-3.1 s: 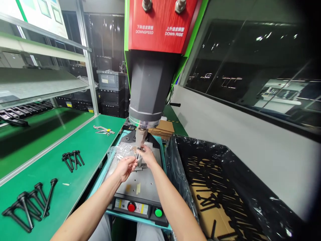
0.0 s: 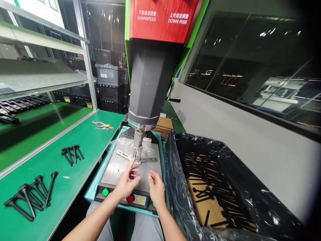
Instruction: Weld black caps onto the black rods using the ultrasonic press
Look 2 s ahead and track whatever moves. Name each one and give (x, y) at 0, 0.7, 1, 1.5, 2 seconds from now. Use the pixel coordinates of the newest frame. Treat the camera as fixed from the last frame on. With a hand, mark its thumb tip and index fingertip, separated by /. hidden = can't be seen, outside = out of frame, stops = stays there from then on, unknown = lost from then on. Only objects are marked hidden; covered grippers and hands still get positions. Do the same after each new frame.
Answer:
black rod with cap: hidden (138, 147) (138, 150) (141, 185) (92, 189)
left hand: (139, 176)/(134, 159) (142, 160)/(139, 150) (139, 155)/(137, 146) (136, 166)/(136, 158) (93, 199)/(93, 201)
right hand: (149, 176)/(149, 172) (140, 148)/(140, 143) (138, 144)/(138, 142) (146, 167)/(146, 167) (104, 186)/(109, 177)

